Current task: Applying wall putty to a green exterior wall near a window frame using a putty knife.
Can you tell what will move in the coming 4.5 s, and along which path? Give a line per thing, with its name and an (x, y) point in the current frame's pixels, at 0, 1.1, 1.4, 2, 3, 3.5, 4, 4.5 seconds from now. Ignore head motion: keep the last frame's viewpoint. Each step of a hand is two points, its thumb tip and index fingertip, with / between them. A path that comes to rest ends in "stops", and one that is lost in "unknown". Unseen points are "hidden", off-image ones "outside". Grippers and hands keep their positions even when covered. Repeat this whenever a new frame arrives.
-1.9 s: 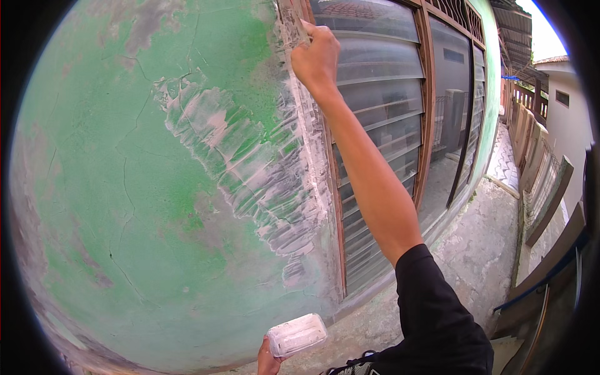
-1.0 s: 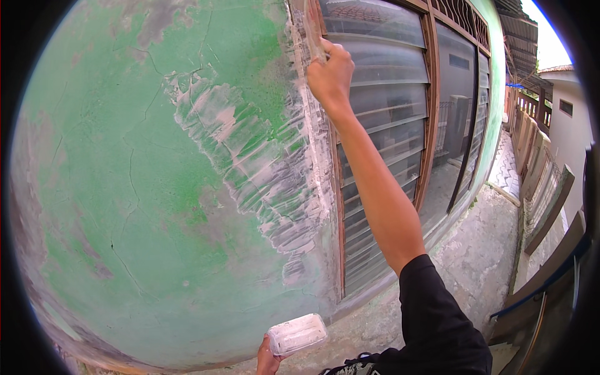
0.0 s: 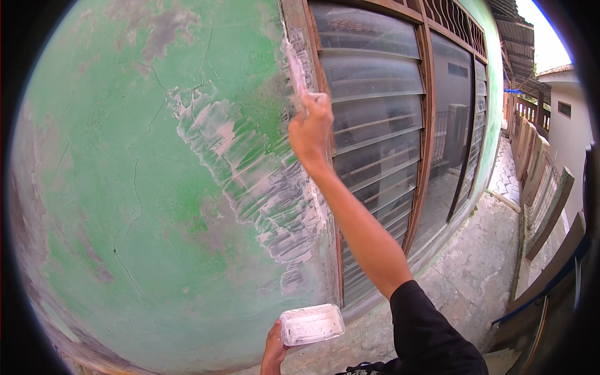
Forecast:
red-stained putty scraper: (298, 77) (267, 90) (282, 79) (250, 90) (330, 104) (315, 114) (321, 119) (324, 138)
left hand: (276, 321)/(288, 317) (280, 328)/(292, 325) (281, 330)/(293, 327) (276, 332)/(288, 329) (275, 334)/(289, 332) (277, 330)/(290, 328) (279, 329)/(291, 326) (282, 323)/(294, 321)
right hand: (305, 114)/(303, 84) (266, 130)/(270, 95) (280, 120)/(284, 85) (256, 133)/(258, 95) (331, 127)/(334, 105) (317, 135)/(317, 119) (320, 142)/(320, 128) (325, 157)/(325, 147)

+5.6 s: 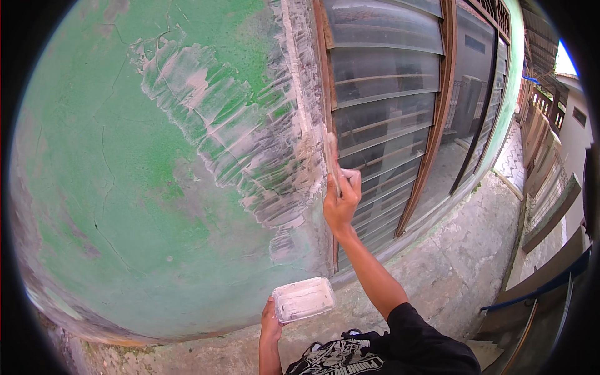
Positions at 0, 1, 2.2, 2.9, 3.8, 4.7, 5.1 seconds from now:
red-stained putty scraper: (333, 162) (302, 182) (289, 193) (300, 192) (244, 213) (276, 200) (266, 223)
clear plastic putty tub: (303, 299) (300, 304) (288, 313) (283, 316) (275, 323) stops
left hand: (270, 298)/(281, 294) (269, 304)/(281, 300) (257, 311)/(270, 309) (252, 314)/(265, 310) (245, 322)/(256, 318) (248, 323)/(257, 317) (251, 326)/(260, 320)
right hand: (331, 176)/(333, 164) (304, 209)/(305, 186) (291, 219)/(290, 200) (298, 212)/(301, 192) (247, 237)/(242, 217) (284, 220)/(274, 206) (279, 237)/(268, 228)

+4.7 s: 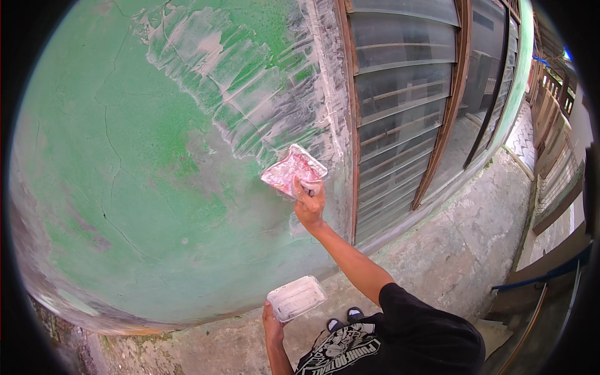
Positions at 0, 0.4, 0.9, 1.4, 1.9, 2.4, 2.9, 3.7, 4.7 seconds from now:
red-stained putty scraper: (293, 172) (285, 197) (292, 199) (292, 197) (291, 240) (296, 263) (298, 242) (266, 254) (259, 327)
clear plastic putty tub: (296, 298) (298, 300) (304, 299) (296, 298) (295, 293) (302, 298) (298, 295) (284, 295) (270, 322)
left hand: (266, 302)/(275, 296) (270, 306)/(279, 299) (276, 306)/(284, 299) (266, 303)/(277, 297) (262, 291)/(274, 286) (269, 286)/(284, 285) (264, 284)/(280, 286) (248, 295)/(263, 292) (248, 343)/(259, 333)
right hand: (302, 193)/(292, 178) (298, 211)/(287, 201) (307, 212)/(294, 204) (309, 210)/(292, 202) (309, 240)/(306, 233) (311, 260)/(305, 252) (311, 238)/(307, 232) (282, 253)/(277, 246) (272, 310)/(263, 314)

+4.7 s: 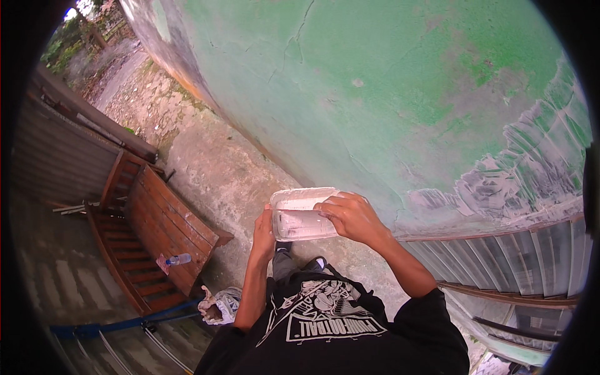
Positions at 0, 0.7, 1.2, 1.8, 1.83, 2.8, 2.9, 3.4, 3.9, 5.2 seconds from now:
red-stained putty scraper: (300, 212) (266, 213) (235, 194) (231, 181) (232, 178) (250, 173) (251, 162) (272, 161) (306, 166) (341, 173)
clear plastic putty tub: (305, 215) (274, 200) (247, 186) (246, 177) (247, 176) (261, 168) (262, 168) (283, 167) (315, 171) (341, 184)
left hand: (267, 205)/(284, 208) (236, 197)/(253, 196) (210, 185)/(229, 185) (212, 169)/(230, 172) (213, 168)/(230, 171) (225, 162)/(243, 163) (227, 161)/(245, 162) (247, 153)/(265, 158) (282, 148)/(297, 158) (311, 158)/(325, 169)
right hand: (328, 217)/(318, 210) (291, 211)/(282, 205) (258, 191)/(251, 187) (249, 180)/(247, 174) (250, 178)/(248, 173) (272, 169)/(268, 164) (274, 164)/(269, 159) (294, 163)/(292, 158) (329, 174)/(327, 167) (362, 189)/(360, 182)

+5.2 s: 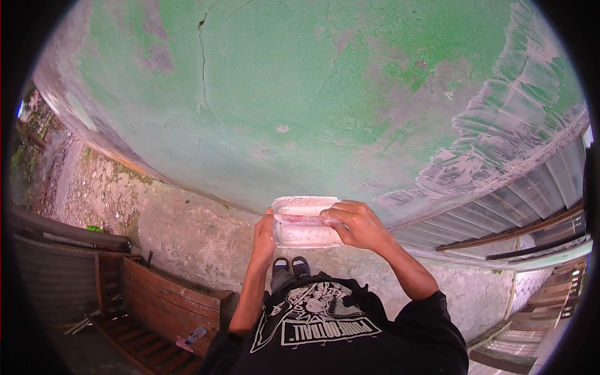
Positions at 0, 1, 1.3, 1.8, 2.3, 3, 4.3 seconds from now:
red-stained putty scraper: (303, 219) (316, 223) (320, 235) (346, 238) (370, 249) (373, 256) (464, 203)
clear plastic putty tub: (307, 222) (324, 218) (329, 228) (347, 239) (364, 250) (369, 251) (353, 230)
left hand: (268, 211)/(286, 214) (297, 192)/(309, 202) (308, 197)/(318, 207) (332, 207)/(337, 221) (354, 218)/(357, 230) (357, 218)/(362, 229) (334, 202)/(341, 206)
right hand: (328, 226)/(324, 219) (336, 239)/(338, 231) (336, 253)/(339, 244) (355, 264)/(360, 255) (376, 273)/(382, 265) (382, 276)/(387, 268) (451, 219)/(464, 213)

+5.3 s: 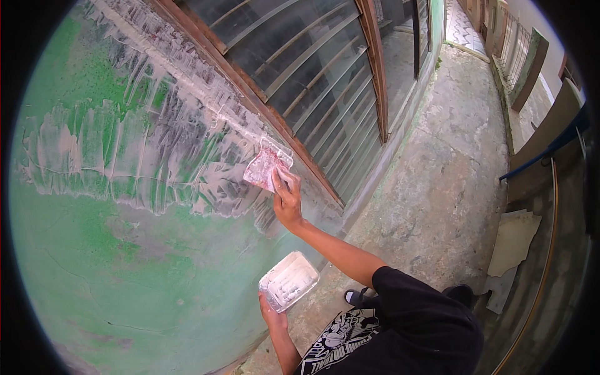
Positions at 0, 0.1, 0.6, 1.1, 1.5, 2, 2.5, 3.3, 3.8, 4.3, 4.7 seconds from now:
red-stained putty scraper: (268, 166) (269, 164) (277, 165) (282, 169) (284, 179) (289, 190) (308, 248) (292, 237) (287, 275) (287, 287) (290, 289)
clear plastic putty tub: (289, 281) (287, 283) (288, 284) (289, 288) (290, 288) (299, 285) (329, 276) (322, 282) (310, 276) (307, 281) (303, 285)
left hand: (258, 293)/(269, 283) (257, 295)/(268, 285) (258, 297)/(267, 287) (259, 301)/(268, 291) (260, 301)/(269, 291) (266, 294)/(277, 285) (288, 274)/(302, 269) (282, 282)/(297, 277) (274, 281)/(287, 273) (271, 284)/(286, 278) (266, 285)/(284, 281)
right hand: (281, 190)/(273, 169) (280, 191)/(273, 171) (289, 189)/(283, 171) (293, 192)/(289, 174) (295, 199)/(289, 184) (307, 205)/(300, 191) (327, 240)/(310, 233) (316, 229)/(299, 221) (318, 274)/(301, 267) (315, 280)/(300, 277) (311, 282)/(300, 277)

